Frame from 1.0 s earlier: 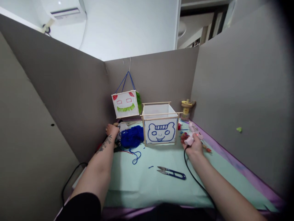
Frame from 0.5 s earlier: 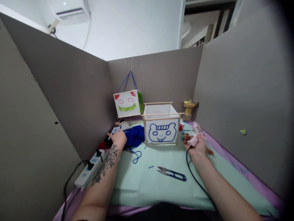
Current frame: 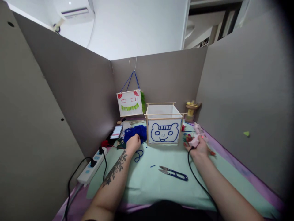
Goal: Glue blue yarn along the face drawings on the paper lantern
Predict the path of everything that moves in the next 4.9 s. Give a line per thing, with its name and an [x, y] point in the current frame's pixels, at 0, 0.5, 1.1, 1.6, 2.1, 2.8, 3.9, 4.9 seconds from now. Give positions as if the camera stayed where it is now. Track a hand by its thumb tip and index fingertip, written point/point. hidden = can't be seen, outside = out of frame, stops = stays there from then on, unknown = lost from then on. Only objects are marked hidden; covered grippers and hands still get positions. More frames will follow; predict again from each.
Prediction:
pink hot glue gun: [197, 135] [192, 135] [193, 136] [193, 136] [193, 135] [189, 135] [186, 132] [188, 133]
bundle of blue yarn: [136, 133] [136, 133] [136, 134] [138, 134] [118, 125] [114, 132] stops
left hand: [139, 139]/[139, 139] [144, 140]/[145, 135] [140, 139]/[140, 130] [138, 141]/[139, 136] [117, 130]/[115, 124] [148, 143]/[147, 145] [147, 139]/[147, 139] [148, 153]/[149, 150]
right hand: [198, 137]/[194, 136] [193, 136]/[190, 135] [194, 136]/[190, 135] [195, 137]/[190, 136] [195, 137]/[191, 136] [191, 135]/[187, 134] [183, 138]/[183, 136] [190, 134]/[188, 135]

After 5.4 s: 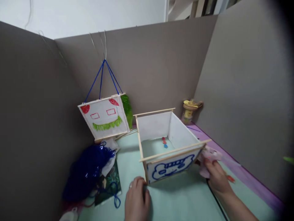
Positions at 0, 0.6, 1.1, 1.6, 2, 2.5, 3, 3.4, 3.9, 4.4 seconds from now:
pink hot glue gun: [209, 158] [274, 181] outside outside outside [264, 217] outside [264, 214] hidden hidden
left hand: [145, 193]/[148, 187] [152, 185]/[148, 184] [143, 182]/[141, 182] [145, 184]/[142, 184] [145, 183]/[143, 182] [145, 184]/[143, 182] [146, 185]/[143, 182] [146, 184]/[143, 182] [144, 193]/[140, 182] outside
right hand: [205, 161]/[204, 162] [257, 181]/[244, 173] outside/[260, 220] outside outside outside/[263, 203] outside outside/[243, 205] outside outside

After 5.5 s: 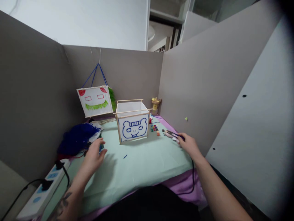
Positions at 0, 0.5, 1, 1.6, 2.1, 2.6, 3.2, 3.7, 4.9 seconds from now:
paper lantern with blue face drawings: [133, 122] [134, 121] [131, 112] [133, 104] [150, 120] [142, 115] [140, 113] [136, 122] [134, 122]
blue thread snips: [174, 134] hidden hidden hidden hidden hidden hidden [166, 127] [166, 127]
left hand: [105, 149]/[105, 145] [123, 142]/[121, 144] [120, 132]/[121, 134] [120, 131]/[122, 132] unknown

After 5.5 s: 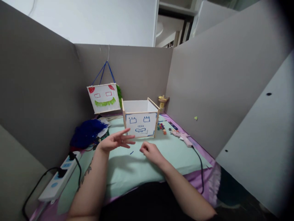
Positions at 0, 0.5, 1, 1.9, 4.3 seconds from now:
left hand: [118, 144]/[131, 129] [128, 133]/[130, 126] [125, 127]/[123, 131] [121, 126]/[119, 131] [117, 125]/[115, 126]
right hand: [141, 149]/[142, 151] [166, 135]/[164, 141] unknown

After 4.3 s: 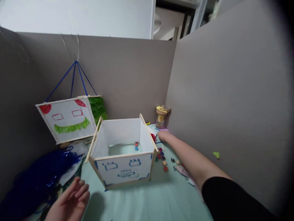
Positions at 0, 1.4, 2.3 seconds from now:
left hand: [80, 183]/[76, 185] outside [94, 213]/[94, 215]
right hand: [159, 139]/[159, 138] outside [202, 196]/[201, 185]

